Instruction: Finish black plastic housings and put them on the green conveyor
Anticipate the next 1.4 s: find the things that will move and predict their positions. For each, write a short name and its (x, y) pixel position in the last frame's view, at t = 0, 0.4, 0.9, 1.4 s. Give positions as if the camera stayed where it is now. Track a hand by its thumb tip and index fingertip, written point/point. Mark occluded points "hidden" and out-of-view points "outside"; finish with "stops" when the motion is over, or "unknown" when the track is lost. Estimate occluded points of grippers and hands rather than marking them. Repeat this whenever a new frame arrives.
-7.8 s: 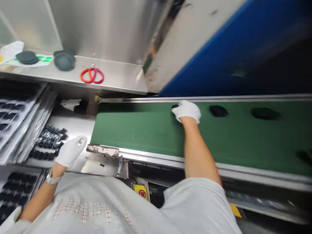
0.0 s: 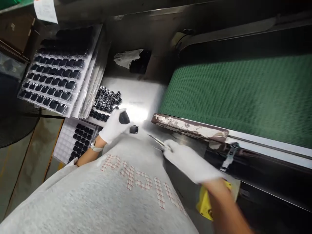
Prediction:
black plastic housing: (134, 129) (131, 127) (139, 133) (147, 144)
black plastic housing: (124, 118) (124, 120) (123, 124) (122, 128)
thin metal trimming tool: hidden (129, 120) (141, 129) (162, 142)
left hand: (131, 124)/(125, 111) (121, 122)/(120, 119) (125, 128)/(125, 119) (171, 169)/(156, 134)

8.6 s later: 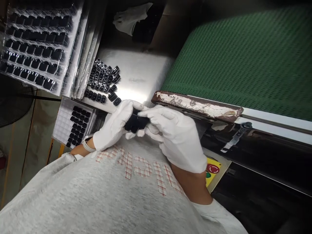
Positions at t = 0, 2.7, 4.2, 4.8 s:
black plastic housing: (136, 122) (143, 130) (142, 130) (146, 128)
left hand: (134, 102)/(141, 111) (150, 109)/(152, 119) unknown
right hand: (146, 116)/(139, 118) (157, 119)/(152, 130) (157, 120)/(149, 129) (158, 122)/(151, 130)

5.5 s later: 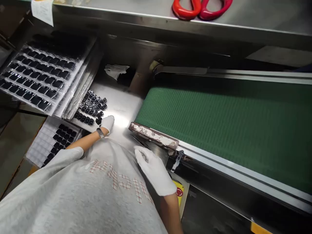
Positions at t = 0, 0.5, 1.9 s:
left hand: (120, 121)/(116, 118) (113, 112)/(110, 109) (101, 125)/(97, 123)
right hand: (135, 151)/(130, 150) (127, 149)/(124, 153) (106, 127)/(105, 125)

